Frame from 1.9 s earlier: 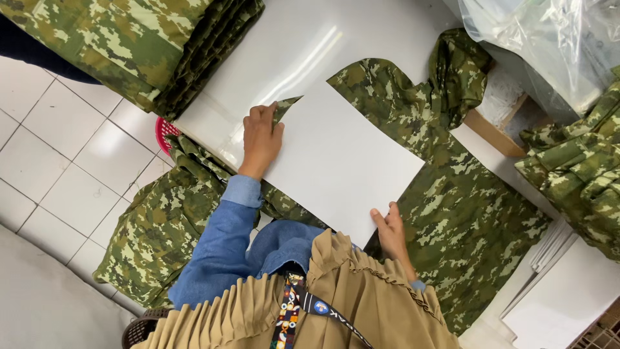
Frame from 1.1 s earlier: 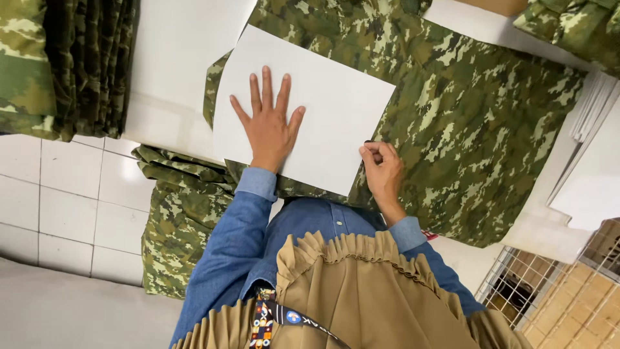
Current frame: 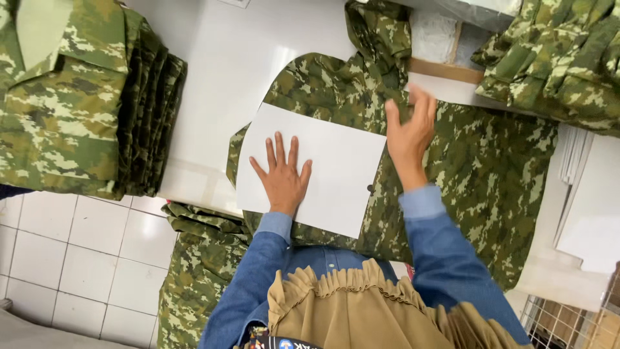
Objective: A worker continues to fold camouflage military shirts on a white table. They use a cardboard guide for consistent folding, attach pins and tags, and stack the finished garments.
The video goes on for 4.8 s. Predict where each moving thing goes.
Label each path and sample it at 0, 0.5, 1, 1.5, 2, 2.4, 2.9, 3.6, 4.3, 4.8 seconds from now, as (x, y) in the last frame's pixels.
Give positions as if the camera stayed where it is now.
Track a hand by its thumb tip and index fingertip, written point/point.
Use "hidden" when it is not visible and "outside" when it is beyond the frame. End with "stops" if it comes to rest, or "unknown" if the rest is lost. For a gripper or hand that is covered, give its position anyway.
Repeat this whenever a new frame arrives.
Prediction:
camouflage long-sleeved shirt: (407, 174) (403, 177) (396, 187) (394, 191) (386, 192) (396, 201) (411, 194) (407, 208) (415, 195) (406, 195)
left hand: (311, 166)/(296, 142) (312, 163)/(297, 139) (309, 164)/(294, 140) (299, 166)/(293, 154) (289, 159)/(285, 167) (289, 161)/(282, 160) (387, 177)/(361, 138) (363, 177)/(360, 174) (367, 159)/(365, 159) (370, 151)/(364, 172)
right hand: (393, 105)/(410, 91) (387, 259)/(397, 264) (320, 161)/(331, 138) (327, 202)/(330, 202) (304, 153)/(298, 157) (319, 224)/(317, 195) (382, 227)/(373, 220) (491, 233)/(493, 218) (428, 173)/(446, 199) (528, 216)/(541, 222)

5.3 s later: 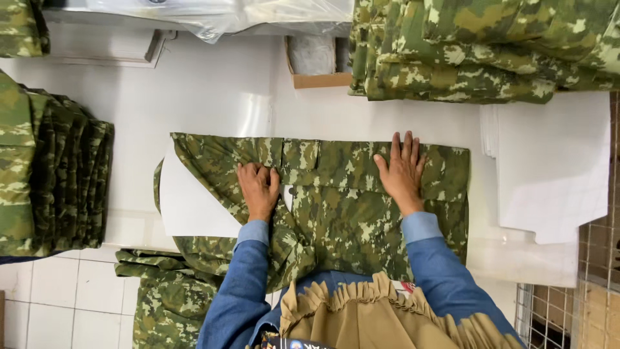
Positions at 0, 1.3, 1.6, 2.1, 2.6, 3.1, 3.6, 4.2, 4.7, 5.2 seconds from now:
camouflage long-sleeved shirt: (325, 199) (311, 213) (312, 210) (302, 204) (310, 205) (309, 203) (308, 200) (309, 201) (300, 198) (309, 191)
left hand: (270, 171)/(266, 188) (252, 207)/(235, 173) (253, 208)/(234, 173) (255, 209)/(236, 173) (254, 221)/(236, 173) (225, 217)/(236, 209) (239, 229)/(234, 222) (227, 205)/(225, 214) (233, 197)/(226, 204) (222, 217)/(223, 204)
right hand: (377, 161)/(397, 140) (303, 283)/(304, 247) (300, 278)/(309, 263) (292, 268)/(298, 261) (332, 343)/(349, 326) (395, 229)/(407, 223) (379, 185)/(401, 177) (352, 184)/(368, 165) (282, 171)/(281, 148) (278, 277)/(282, 284)

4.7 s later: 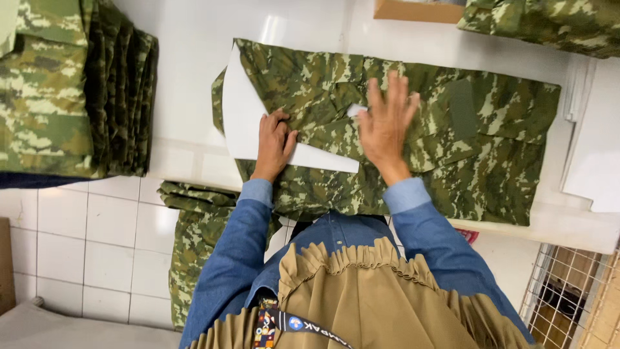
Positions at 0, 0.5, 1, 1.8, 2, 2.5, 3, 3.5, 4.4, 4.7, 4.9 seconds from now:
camouflage long-sleeved shirt: (378, 141) (383, 135) (384, 131) (385, 127) (387, 114) (384, 115) (391, 121) (385, 114) (377, 123) stops
white cardboard folding guide: (242, 114) (242, 114) (242, 114) (242, 114) (242, 114) (242, 114) (242, 114) (252, 137) (232, 127) (223, 114) (223, 114)
left hand: (298, 133)/(289, 140) (281, 154)/(284, 140) (286, 141)/(281, 142) (279, 144)/(285, 131) (277, 145)/(284, 132) (281, 147)/(281, 120) (344, 144)/(342, 140) (341, 135)/(336, 132) (325, 145)/(323, 141) (328, 139)/(325, 139) (329, 139)/(322, 121)
right hand: (362, 108)/(373, 80) (336, 221)/(337, 228) (362, 157)/(349, 155) (356, 180)/(371, 174) (363, 143)/(376, 144) (345, 149)/(361, 150) (420, 187)/(429, 181) (543, 120)/(554, 123) (521, 137)/(525, 151) (459, 132)/(486, 111) (397, 160)/(405, 130)

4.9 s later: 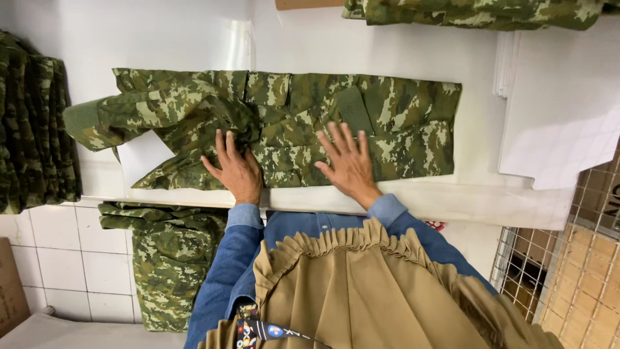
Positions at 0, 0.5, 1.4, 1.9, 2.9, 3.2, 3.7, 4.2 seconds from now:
camouflage long-sleeved shirt: (291, 130) (275, 137) (226, 129) (231, 127) (223, 128) (228, 125) (231, 126) (237, 123)
white cardboard folding guide: (143, 157) (143, 157) (143, 157) (143, 157) (143, 157) (143, 157) (143, 129) (153, 128)
left hand: (247, 152)/(232, 138) (251, 157)/(224, 134) (161, 163)/(165, 172) (150, 159)/(159, 171) (116, 192)/(115, 180) (141, 191)/(140, 188) (148, 196)/(144, 193) (152, 195)/(148, 191)
right hand: (317, 165)/(321, 135) (267, 131)/(273, 89) (234, 61)/(237, 21) (179, 119)/(187, 116) (160, 144)/(169, 139) stops

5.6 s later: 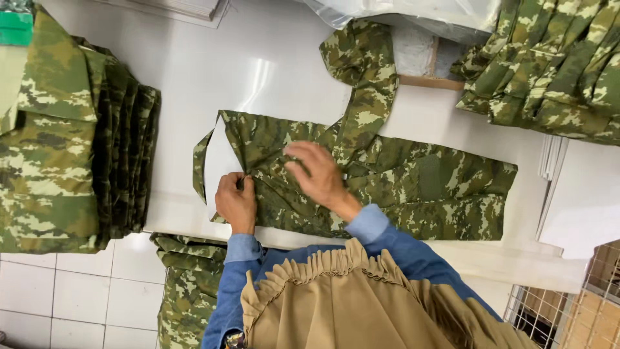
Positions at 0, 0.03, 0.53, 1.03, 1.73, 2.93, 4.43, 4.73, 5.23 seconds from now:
camouflage long-sleeved shirt: (354, 179) (355, 180) (357, 179) (343, 182) (336, 183) (319, 186) (358, 185) (365, 184) (373, 188)
small clear plastic clip: hidden hidden hidden hidden hidden (235, 180) (250, 178) stops
left hand: (248, 183)/(245, 183) (248, 183)/(245, 183) (247, 182)/(246, 185) (242, 184)/(241, 187) (242, 182)/(239, 185) (245, 188)/(238, 184) (336, 224)/(334, 214) (336, 206)/(334, 204) (337, 202)/(321, 188)
right hand: (288, 169)/(285, 156) (315, 155)/(311, 141) (442, 119)/(461, 106) (495, 123)/(513, 120) (487, 123)/(486, 121) (236, 177)/(237, 177) (430, 217)/(440, 199) (452, 204)/(458, 200) (460, 173)/(466, 171)

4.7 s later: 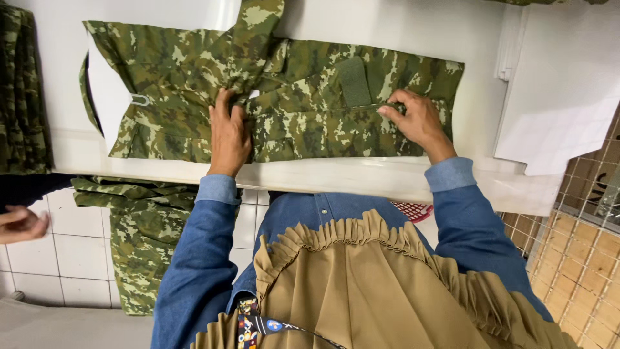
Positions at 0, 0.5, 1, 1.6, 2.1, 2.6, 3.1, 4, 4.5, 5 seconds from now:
camouflage long-sleeved shirt: (276, 100) (281, 102) (258, 99) (262, 92) (253, 91) (236, 90) (283, 102) (283, 102) (277, 99) (286, 97)
left hand: (248, 129)/(243, 125) (251, 125)/(219, 105) (251, 133)/(247, 118) (249, 132)/(254, 109) (249, 135)/(258, 121) (248, 135)/(230, 102) (254, 139)/(257, 111) (252, 99)/(243, 69) (200, 83)/(227, 88) (214, 105)/(230, 102)
right hand: (382, 116)/(391, 112) (381, 73)/(389, 69) outside (322, 17)/(326, 4) (281, 14)/outside outside (410, 68)/(416, 67) (426, 8)/(427, 22) (424, 147)/(429, 136) (437, 115)/(441, 104)

